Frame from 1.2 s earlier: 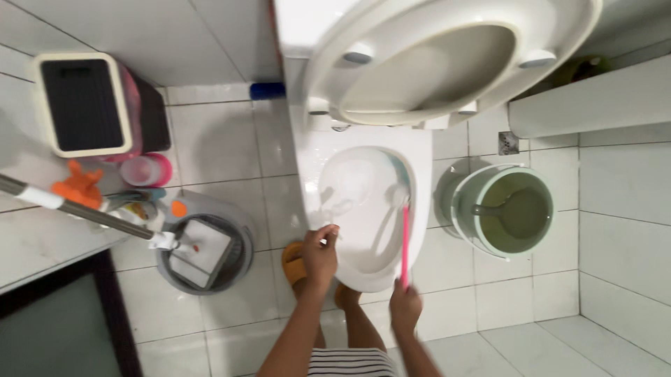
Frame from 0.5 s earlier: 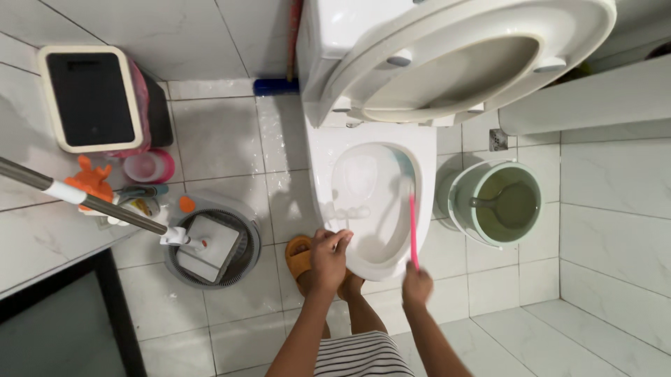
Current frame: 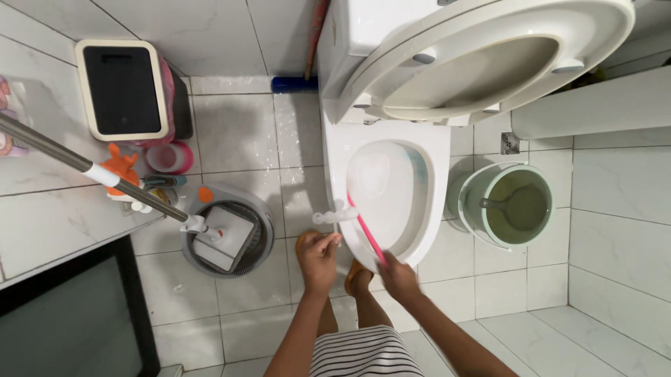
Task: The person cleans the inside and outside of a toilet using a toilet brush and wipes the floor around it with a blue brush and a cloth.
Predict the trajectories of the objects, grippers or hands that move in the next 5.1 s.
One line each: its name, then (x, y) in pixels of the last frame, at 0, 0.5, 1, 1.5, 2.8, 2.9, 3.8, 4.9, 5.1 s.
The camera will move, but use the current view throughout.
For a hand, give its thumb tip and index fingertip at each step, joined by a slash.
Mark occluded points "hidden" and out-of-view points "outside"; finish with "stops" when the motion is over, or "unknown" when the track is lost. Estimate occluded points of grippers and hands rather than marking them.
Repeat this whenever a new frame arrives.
pink-handled toilet brush: (368, 235) (412, 187) (423, 201) (407, 229) (392, 244) (391, 244) (381, 192) stops
white plastic toilet rim freshener holder: (334, 218) (325, 223) (331, 233) (327, 233) (351, 174) (350, 175) (345, 185) stops
left hand: (339, 239)/(337, 234) (327, 245)/(327, 241) (334, 254)/(333, 250) (333, 255)/(332, 250) (330, 191)/(328, 189) (332, 191)/(324, 186) (327, 238)/(314, 233) (332, 290)/(318, 286) (342, 283)/(328, 278)
right hand: (379, 265)/(383, 257) (420, 210)/(423, 215) (419, 229)/(418, 237) (412, 255)/(415, 265) (405, 278)/(404, 277) (405, 278)/(404, 277) (389, 213)/(391, 203) (380, 209)/(379, 216) (380, 209)/(379, 213)

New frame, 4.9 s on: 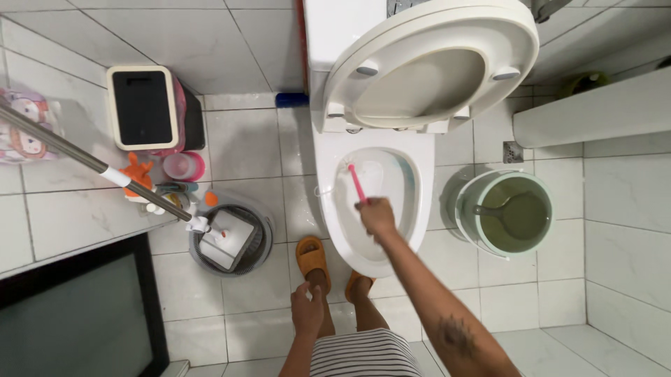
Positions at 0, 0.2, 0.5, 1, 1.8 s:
pink-handled toilet brush: (358, 185) (355, 190) (352, 198) (393, 239) (396, 224)
left hand: (318, 286)/(307, 283) (327, 279)/(316, 275) (339, 268)/(332, 267) (351, 277)/(339, 274) (379, 255)/(383, 262)
right hand: (358, 209)/(359, 216) (356, 208)/(357, 212) (352, 215)/(357, 216) (417, 258)/(411, 246) (406, 247)/(412, 237)

